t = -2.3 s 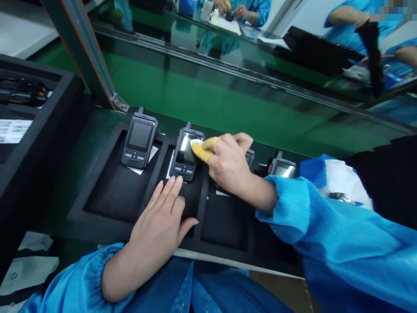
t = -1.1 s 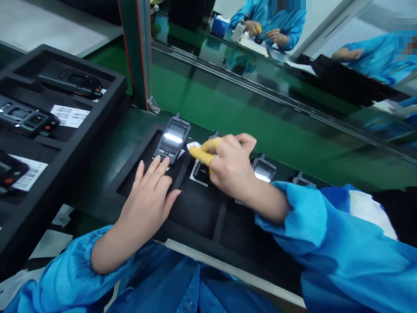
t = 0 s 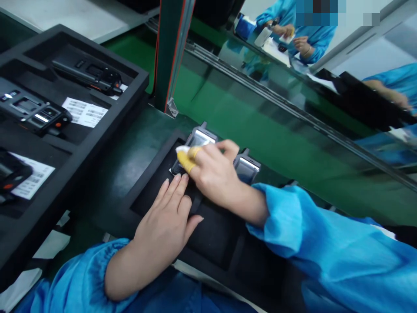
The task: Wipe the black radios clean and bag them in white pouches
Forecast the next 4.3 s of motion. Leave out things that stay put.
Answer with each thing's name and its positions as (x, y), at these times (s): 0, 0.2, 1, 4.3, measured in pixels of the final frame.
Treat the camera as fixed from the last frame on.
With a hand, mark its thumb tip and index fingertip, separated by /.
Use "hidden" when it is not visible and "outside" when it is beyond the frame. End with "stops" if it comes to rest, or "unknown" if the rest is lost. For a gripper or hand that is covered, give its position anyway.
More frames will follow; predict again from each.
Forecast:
small white wipe: (182, 150) (190, 135) (187, 164) outside
left hand: (198, 213)/(189, 201) (198, 212)/(189, 201) (176, 204)/(181, 197) unknown
right hand: (188, 158)/(187, 163) (196, 150)/(193, 157) (197, 172)/(189, 170) outside

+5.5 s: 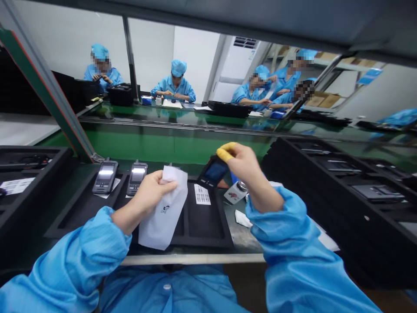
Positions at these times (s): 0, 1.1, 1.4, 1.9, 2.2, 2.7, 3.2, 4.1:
black radio: (213, 172) (209, 140) (200, 143) (199, 151) (201, 154) hidden hidden hidden
white pouch: (164, 209) (175, 193) (178, 189) (181, 185) (189, 186) (238, 178) (225, 177) (203, 200)
left hand: (182, 184)/(175, 181) (190, 183)/(183, 181) (184, 174)/(175, 184) (188, 172)/(184, 174) (195, 161)/(195, 166) (253, 149)/(246, 154) (243, 156)/(230, 148) (216, 178)/(208, 162)
right hand: (216, 152)/(216, 154) (242, 106)/(235, 112) (226, 111)/(223, 118) (204, 118)/(207, 127) (197, 138)/(199, 143) (267, 169)/(241, 138) (213, 186)/(219, 162) (289, 191)/(288, 193)

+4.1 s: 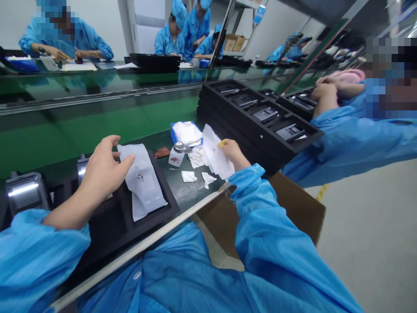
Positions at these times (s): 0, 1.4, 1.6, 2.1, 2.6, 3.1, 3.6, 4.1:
black radio: (83, 170) (90, 179) (72, 126) (10, 118) outside (23, 126) (36, 137) (35, 146)
white pouch: (217, 152) (22, 232) (38, 230) (37, 222) (47, 225) (46, 218) (42, 223) (39, 221)
left hand: (138, 155)/(125, 139) outside outside/(8, 196) (13, 192)/(28, 190) (30, 190)/(38, 193) (33, 188)/(34, 193) (26, 193)/(38, 192) (7, 182)/(54, 170)
right hand: (216, 137)/(216, 139) (85, 152)/(82, 154) (65, 96)/(60, 92) unknown

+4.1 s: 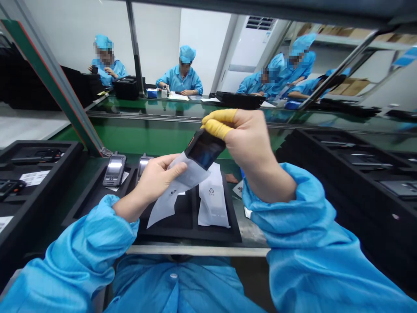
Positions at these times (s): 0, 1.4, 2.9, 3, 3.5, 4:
black radio: (145, 167) (145, 167) (145, 167) (145, 167) (150, 164) (158, 132)
white pouch: hidden hidden (153, 188) (132, 195) (133, 200) (140, 201)
left hand: (193, 163)/(190, 162) (177, 151)/(177, 162) (144, 157)/(143, 158) (126, 161)/(123, 162) (128, 173)/(125, 177) (143, 176)/(140, 174)
right hand: (204, 124)/(201, 124) (204, 180)/(210, 158) (157, 182)/(155, 190) (152, 170)/(150, 172) (143, 153)/(145, 155) (170, 95)/(162, 99)

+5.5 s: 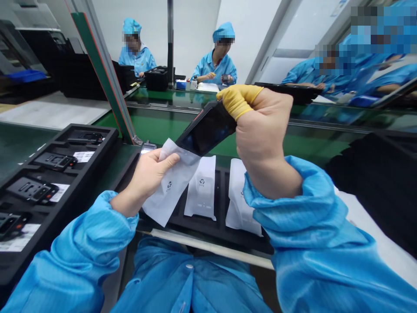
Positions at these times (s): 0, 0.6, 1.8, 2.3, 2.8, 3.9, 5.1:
black radio: (147, 150) (147, 150) (147, 150) (147, 150) (147, 150) (149, 156) (156, 114)
white pouch: (170, 183) (185, 171) (173, 175) stops
white pouch: hidden hidden hidden (349, 220) (327, 167) (114, 179) (143, 179)
left hand: (183, 154)/(175, 161) (192, 141)/(188, 148) (183, 143)/(176, 151) unknown
right hand: (224, 87)/(215, 94) (214, 96)/(210, 109) (381, 123)/(352, 123) (354, 207)/(360, 211) (362, 157)/(355, 160) (140, 142)/(144, 145) (173, 66)/(168, 74)

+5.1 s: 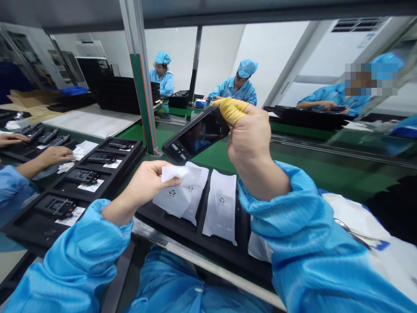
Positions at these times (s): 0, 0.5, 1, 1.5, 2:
black radio: (197, 135) (200, 138) (209, 136) (205, 146) (198, 153)
white pouch: (174, 190) (175, 189) (180, 189) (181, 190) (185, 176)
left hand: (185, 181)/(177, 175) (185, 170)/(176, 171) (186, 172)/(180, 171) (190, 169)/(182, 176) (188, 148)/(183, 168)
right hand: (217, 97)/(210, 103) (220, 101)/(211, 104) (236, 99)/(219, 100) (213, 116)/(209, 121) (188, 139)/(187, 142)

